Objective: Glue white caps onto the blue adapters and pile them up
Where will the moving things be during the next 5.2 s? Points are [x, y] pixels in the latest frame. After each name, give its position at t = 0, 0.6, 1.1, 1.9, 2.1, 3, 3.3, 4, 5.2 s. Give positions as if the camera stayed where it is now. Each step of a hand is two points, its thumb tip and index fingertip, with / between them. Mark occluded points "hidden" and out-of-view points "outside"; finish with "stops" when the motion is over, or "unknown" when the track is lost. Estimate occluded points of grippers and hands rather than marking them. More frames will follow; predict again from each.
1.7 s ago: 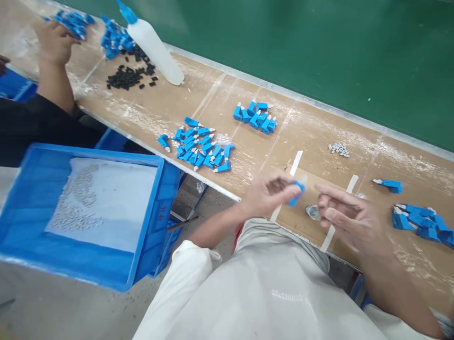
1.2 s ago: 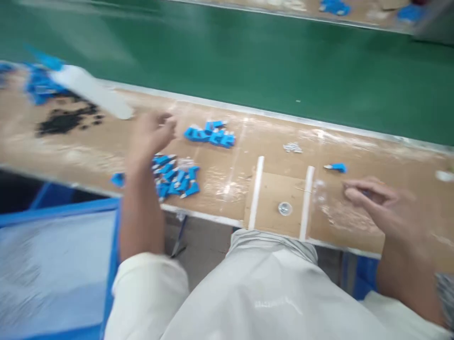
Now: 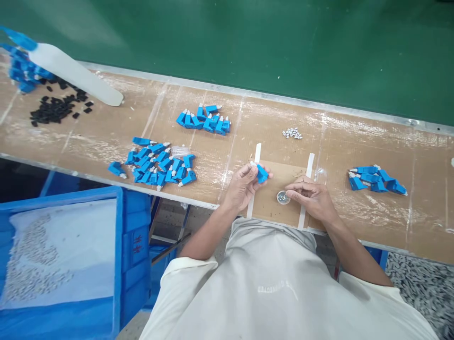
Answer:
blue adapter: [261, 174] [256, 178] [260, 181] [275, 193] [275, 193] [265, 190] [261, 190] [260, 191] [260, 195]
thin wooden glue stick: [292, 192] [288, 192] [290, 194] [290, 188] [289, 187] [293, 190] [301, 174] hidden hidden
small white cap: hidden hidden hidden hidden hidden hidden hidden [302, 138] [279, 193]
left hand: [260, 164]/[261, 168] [259, 176]/[259, 171] [262, 180]/[259, 175] [277, 188]/[277, 189] [277, 187]/[277, 188] [266, 185]/[269, 186] [261, 186]/[263, 185] [261, 187]/[262, 184] [265, 188]/[264, 191]
right hand: [285, 193]/[283, 191] [283, 191]/[280, 193] [286, 192]/[285, 198] [300, 186]/[299, 187] [296, 187]/[295, 187] [300, 187]/[297, 186] [301, 178]/[293, 171] [303, 139]/[301, 143] [280, 191]/[280, 192]

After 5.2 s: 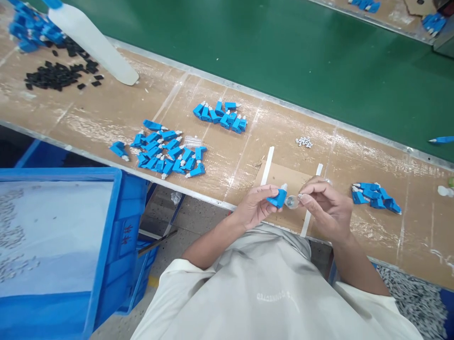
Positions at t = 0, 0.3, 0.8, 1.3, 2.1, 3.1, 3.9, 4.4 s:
blue adapter: [279, 197] [280, 202] [278, 202] [281, 203] [224, 129] [220, 128] stops
blue adapter: [443, 140] [443, 140] [443, 140] [443, 140] [443, 140] [384, 115] [289, 173] [269, 184]
thin wooden glue stick: hidden [301, 200] hidden hidden [301, 189] hidden [318, 179] [300, 197]
small white cap: [298, 197] [289, 198] [287, 199] hidden hidden hidden hidden hidden
left hand: [283, 192]/[278, 195] [285, 193]/[277, 198] [283, 195]/[278, 199] [287, 196]/[282, 200] [225, 133]/[225, 131] [273, 172]/[275, 168] [286, 170]/[281, 166] [267, 179]/[263, 176]
right hand: [300, 196]/[298, 197] [293, 199]/[290, 201] [296, 201]/[283, 205] [305, 200]/[298, 188] [314, 199]/[302, 189] [367, 116]/[366, 123] [309, 191]/[308, 176] [295, 196]/[295, 197]

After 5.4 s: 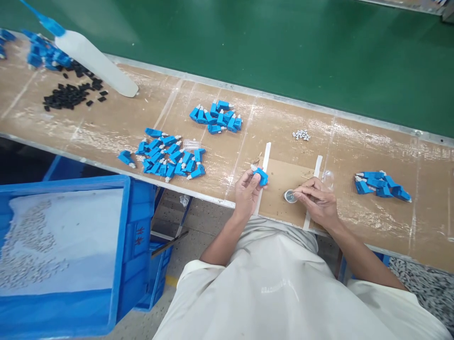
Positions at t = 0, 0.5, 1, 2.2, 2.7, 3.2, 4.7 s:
blue adapter: [260, 177] [281, 192] [285, 197] [278, 195] [269, 191] [269, 190] [272, 186]
thin wooden glue stick: [297, 194] [308, 188] [303, 192] [306, 189] [313, 164] hidden hidden
small white cap: hidden hidden hidden hidden hidden [306, 140] [292, 178]
left hand: [260, 175]/[260, 171] [280, 187]/[280, 189] [286, 192]/[286, 195] [280, 188]/[284, 192] [271, 186]/[272, 187] [269, 185]/[271, 185] [270, 181]/[273, 182]
right hand: [295, 193]/[291, 194] [317, 180]/[313, 184] [317, 192]/[313, 192] [320, 187]/[316, 187] [313, 164]/[310, 161] [307, 142]/[306, 144] [292, 178]/[293, 177]

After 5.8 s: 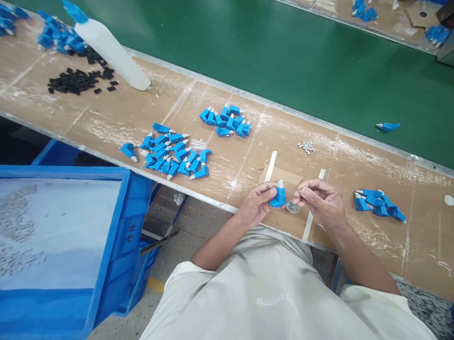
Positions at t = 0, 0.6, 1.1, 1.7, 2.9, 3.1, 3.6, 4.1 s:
blue adapter: [279, 196] [283, 200] [282, 199] [286, 203] [212, 103] stops
blue adapter: [388, 127] [388, 127] [388, 127] [388, 127] [388, 127] [388, 127] [378, 112] [304, 189]
small white cap: [297, 194] [289, 196] [285, 197] hidden hidden hidden hidden hidden
left hand: [278, 190]/[278, 190] [281, 194]/[282, 192] [280, 193]/[282, 190] [286, 199]/[285, 199] [218, 74]/[212, 80] [255, 111]/[252, 111] [325, 156]/[318, 145] [283, 177]/[282, 168]
right hand: [302, 190]/[298, 190] [292, 195]/[292, 197] [286, 196]/[287, 198] [290, 202]/[286, 191] [410, 132]/[402, 140] [356, 102]/[361, 104] [330, 140]/[329, 131] [316, 210]/[309, 200]

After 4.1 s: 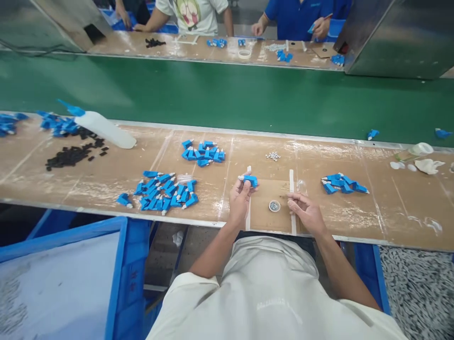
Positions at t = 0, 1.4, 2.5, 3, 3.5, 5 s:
blue adapter: [250, 180] [246, 188] [261, 204] stops
blue adapter: [372, 134] [372, 134] [372, 134] [372, 134] [372, 134] [314, 125]
thin wooden glue stick: [285, 196] [279, 201] [274, 197] [267, 195] [266, 197] hidden
left hand: [251, 181]/[252, 175] [246, 186]/[247, 183] [259, 198]/[263, 202] stops
right hand: [287, 199]/[283, 195] [278, 201]/[275, 202] [280, 197]/[278, 196] [273, 197]/[269, 196] [271, 199]/[266, 199] [308, 129]/[310, 128]

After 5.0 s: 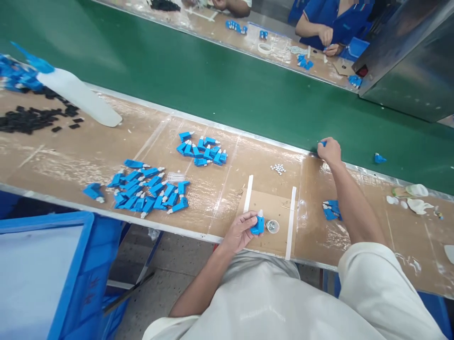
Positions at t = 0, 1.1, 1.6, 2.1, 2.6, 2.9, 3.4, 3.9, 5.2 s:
blue adapter: [323, 144] [316, 183] stops
small white cap: hidden [282, 184] [283, 213] [280, 226] [270, 226] [269, 225] [268, 221] [268, 217] hidden
left hand: [257, 218]/[260, 220] [254, 214]/[255, 213] [258, 217]/[257, 216] [260, 220]/[259, 220] [263, 225]/[264, 221] [263, 224]/[265, 219] [265, 223]/[264, 216] [264, 216]/[262, 213] [266, 221]/[263, 226]
right hand: [318, 147]/[319, 145] [279, 184]/[280, 184] [287, 217]/[282, 208] [285, 227]/[281, 221] [272, 230]/[271, 227] [270, 226]/[270, 226] [268, 220]/[268, 221] [270, 215]/[269, 217] [274, 225]/[268, 227]

